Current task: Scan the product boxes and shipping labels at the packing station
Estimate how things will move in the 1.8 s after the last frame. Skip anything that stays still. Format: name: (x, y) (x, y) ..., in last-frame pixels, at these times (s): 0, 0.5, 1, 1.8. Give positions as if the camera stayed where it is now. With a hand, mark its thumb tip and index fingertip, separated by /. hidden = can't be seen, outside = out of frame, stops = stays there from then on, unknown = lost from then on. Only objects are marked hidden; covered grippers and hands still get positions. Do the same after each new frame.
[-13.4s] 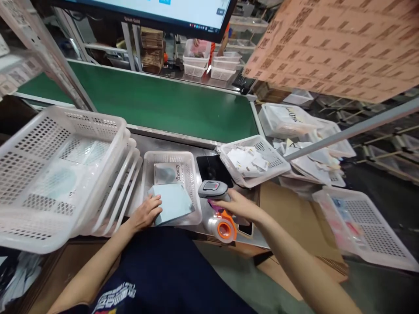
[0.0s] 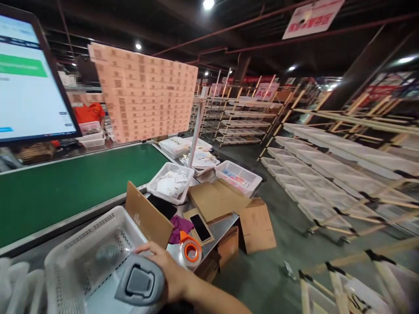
gray handheld barcode scanner: (140, 281) (133, 282) (128, 283) (106, 291)

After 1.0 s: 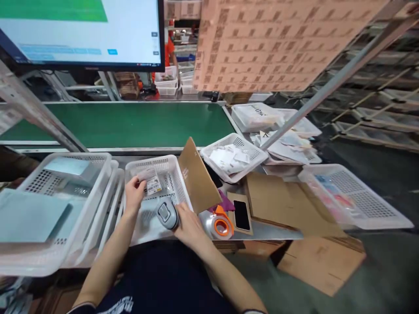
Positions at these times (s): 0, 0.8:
gray handheld barcode scanner: (167, 214) (153, 209)
left hand: (144, 181)/(147, 179) (72, 172)/(74, 157)
right hand: (172, 225)/(170, 213) (165, 216)/(153, 205)

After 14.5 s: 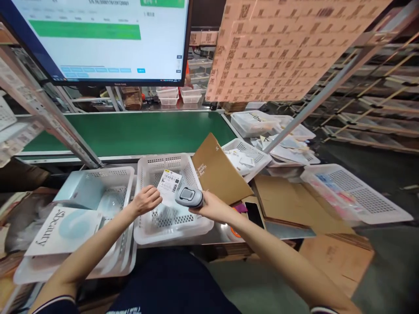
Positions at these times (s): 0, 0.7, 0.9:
gray handheld barcode scanner: (189, 196) (190, 203) (176, 203)
white shipping label: (169, 185) (156, 208) (156, 208)
small light blue product box: (80, 190) (82, 188) (82, 177)
left hand: (159, 195)/(157, 202) (83, 181)/(66, 180) (81, 175)/(61, 170)
right hand: (189, 211)/(187, 200) (204, 210)/(197, 208) (189, 211)/(181, 206)

